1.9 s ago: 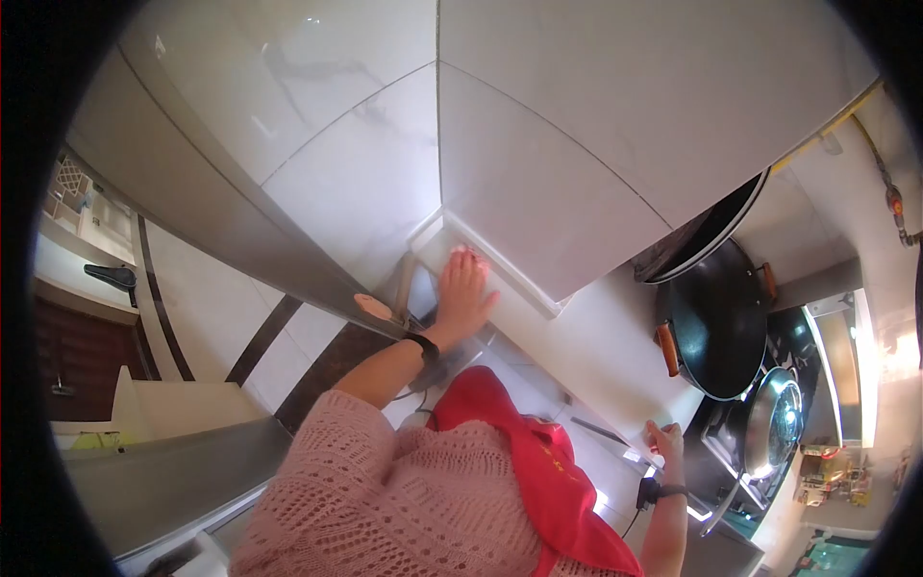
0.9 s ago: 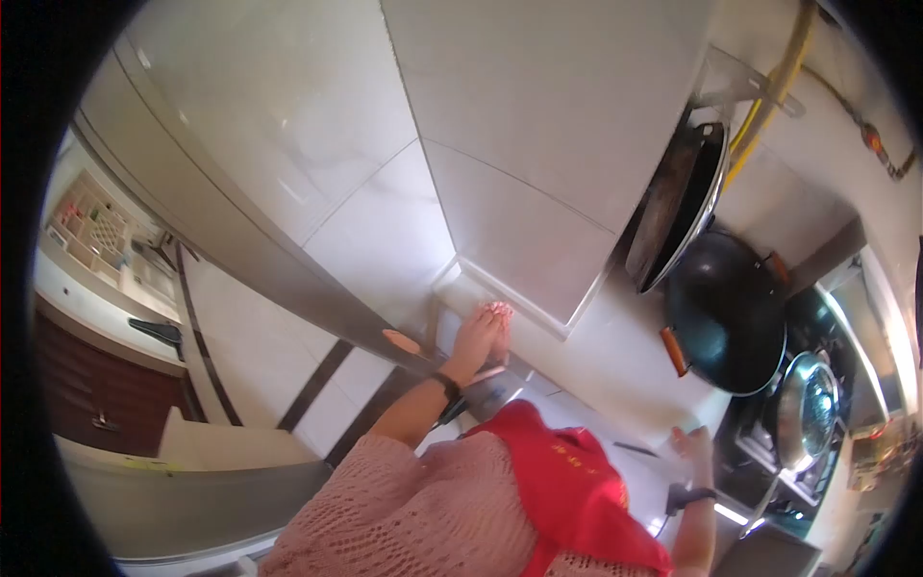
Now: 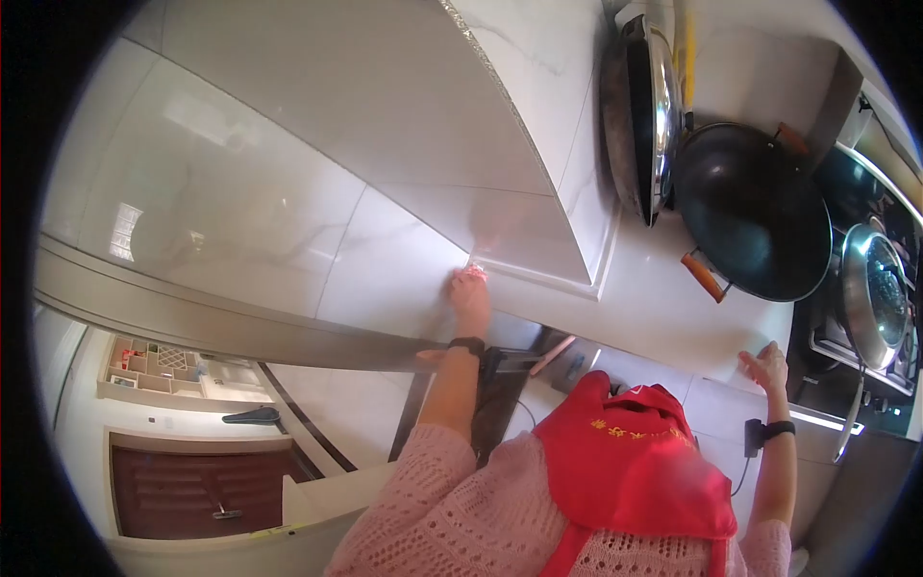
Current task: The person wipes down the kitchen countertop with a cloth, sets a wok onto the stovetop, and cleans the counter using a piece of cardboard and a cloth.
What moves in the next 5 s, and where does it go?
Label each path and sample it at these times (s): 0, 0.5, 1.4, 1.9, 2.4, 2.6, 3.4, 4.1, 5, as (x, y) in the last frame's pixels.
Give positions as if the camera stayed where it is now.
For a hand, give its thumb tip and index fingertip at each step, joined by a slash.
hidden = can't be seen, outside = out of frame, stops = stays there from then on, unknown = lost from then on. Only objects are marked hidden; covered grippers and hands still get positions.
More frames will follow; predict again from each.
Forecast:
small pink cloth: (473, 274) (469, 253) (472, 262) (480, 260) (564, 283) (618, 320) (472, 254) (477, 258) (588, 294)
left hand: (475, 281)/(473, 276) (472, 262)/(469, 262) (469, 267)/(468, 264) (482, 258)/(481, 252) (569, 290)/(568, 279) (615, 318)/(620, 310) (481, 261)/(469, 249) (479, 262)/(476, 253) (585, 302)/(591, 295)

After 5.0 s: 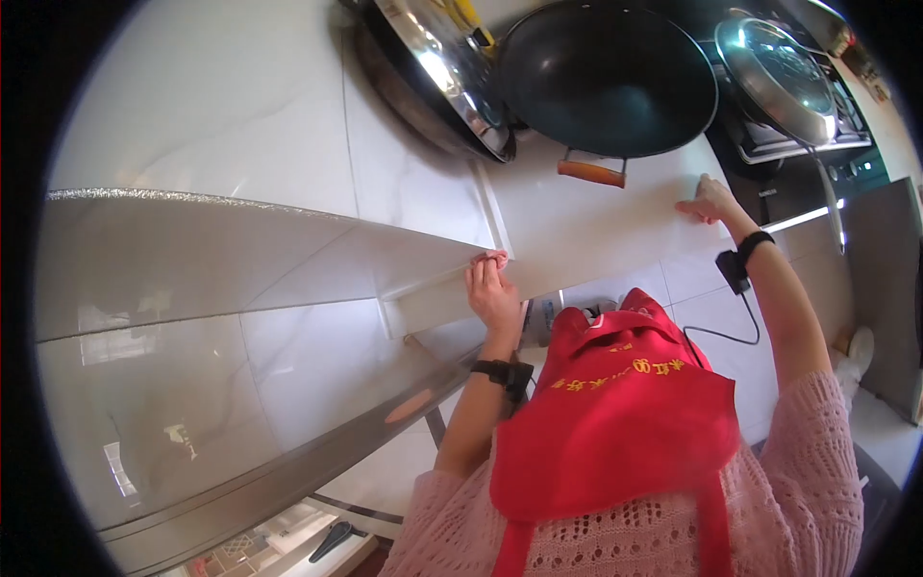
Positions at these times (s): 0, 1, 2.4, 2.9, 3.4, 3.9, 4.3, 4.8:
small pink cloth: (495, 261) (510, 264) (388, 297) (388, 297) (414, 290) (484, 266) (508, 255) (487, 264)
left hand: (498, 270)/(499, 261) (512, 268)/(514, 258) (390, 297)/(382, 294) (395, 294)/(392, 295) (422, 293)/(418, 287) (489, 267)/(492, 260) (514, 261)/(515, 250) (489, 274)/(487, 259)

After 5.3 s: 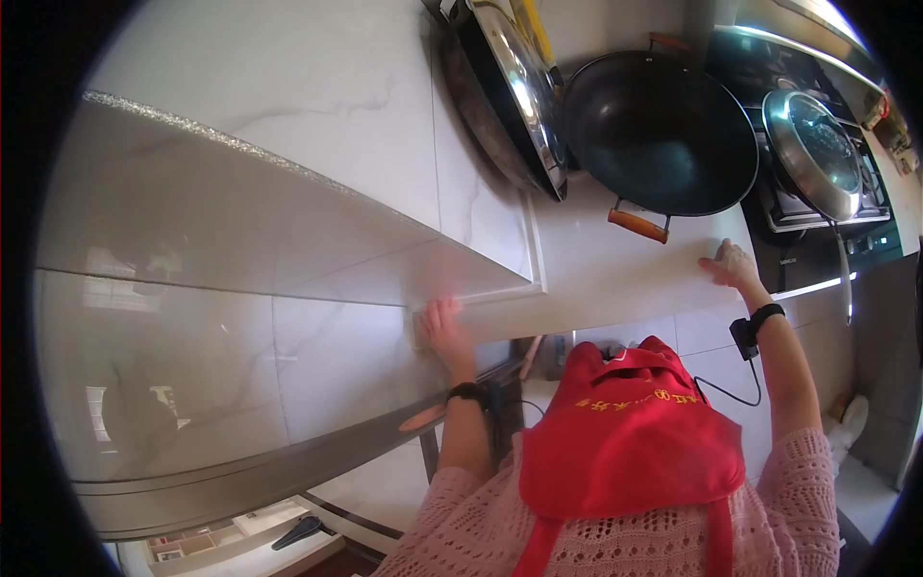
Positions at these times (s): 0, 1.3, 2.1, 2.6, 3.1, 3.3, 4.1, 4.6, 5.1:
small pink cloth: (446, 309) (537, 291) (473, 303) (413, 312) (454, 304) (496, 297) (568, 327) (426, 332) (431, 325)
left hand: (449, 317)/(444, 298) (540, 300)/(543, 293) (475, 310)/(475, 297) (413, 314)/(409, 305) (459, 308)/(459, 299) (501, 302)/(501, 293) (561, 316)/(561, 308) (428, 330)/(426, 328) (450, 331)/(429, 319)

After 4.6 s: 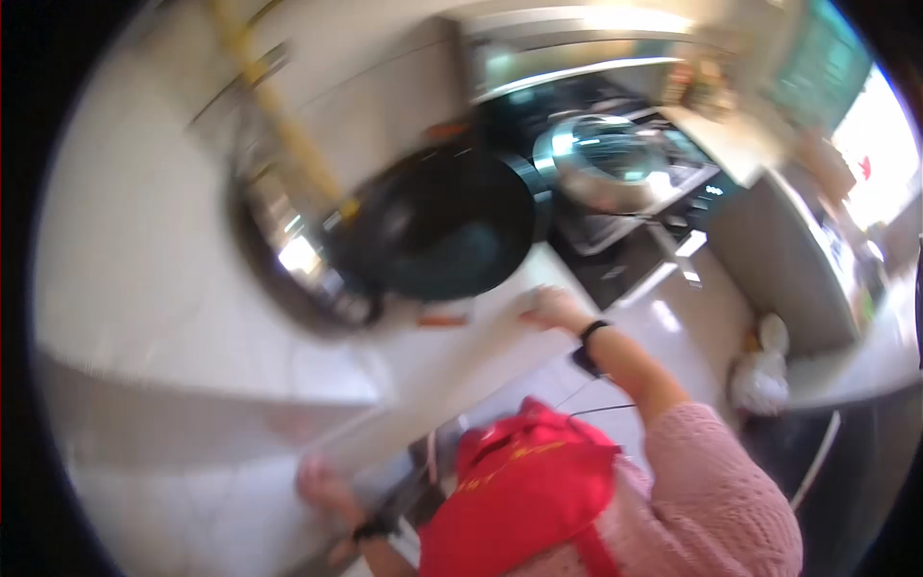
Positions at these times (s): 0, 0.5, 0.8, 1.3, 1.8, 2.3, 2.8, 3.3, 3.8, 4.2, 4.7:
small pink cloth: (313, 469) (314, 462) (317, 458) (361, 435) (422, 416) (419, 427) (409, 427) (417, 423) (404, 477) (305, 466) (321, 456)
left hand: (313, 467)/(312, 466) (332, 462)/(311, 457) (325, 453)/(319, 450) (374, 427)/(368, 424) (428, 428)/(420, 407) (418, 434)/(416, 425) (404, 427)/(399, 431) (411, 423)/(411, 427) (393, 470)/(391, 474) (310, 468)/(306, 462) (331, 454)/(322, 450)
right hand: (520, 323)/(539, 305) (524, 315)/(545, 302) stops

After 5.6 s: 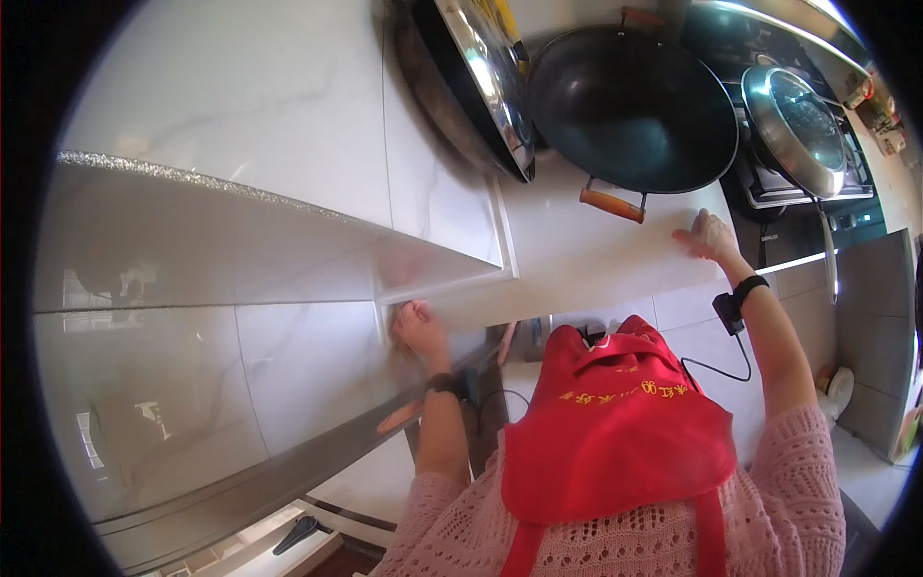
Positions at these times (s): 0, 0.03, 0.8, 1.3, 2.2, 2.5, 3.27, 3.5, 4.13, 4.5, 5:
small pink cloth: (415, 310) (419, 311) (502, 310) (515, 301) (514, 313) (510, 292) (500, 317) (494, 319) (514, 308) (498, 312) (488, 315)
left hand: (424, 305)/(423, 304) (431, 305)/(430, 303) (517, 323)/(506, 303) (527, 316)/(516, 293) (530, 327)/(516, 303) (531, 319)/(514, 293) (513, 335)/(499, 310) (501, 331)/(492, 311) (506, 309)/(497, 317) stops

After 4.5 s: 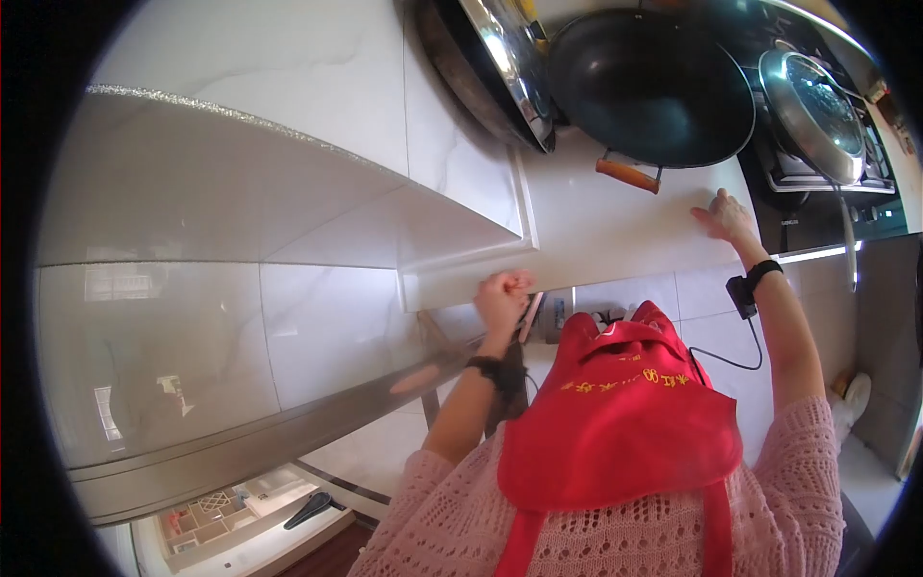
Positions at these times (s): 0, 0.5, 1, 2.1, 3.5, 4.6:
small pink cloth: (516, 283) (506, 285) (472, 287) (535, 264) (494, 273) (544, 264)
left hand: (523, 281)/(514, 290) (518, 282)/(509, 291) (473, 286)/(475, 295) (545, 268)/(543, 260) (502, 274)/(495, 266) (445, 290)/(449, 302)
right hand: (695, 210)/(720, 202) (694, 210)/(722, 202) (696, 212)/(719, 204) (697, 208)/(721, 202) (692, 210)/(716, 204) (552, 270)/(546, 246)

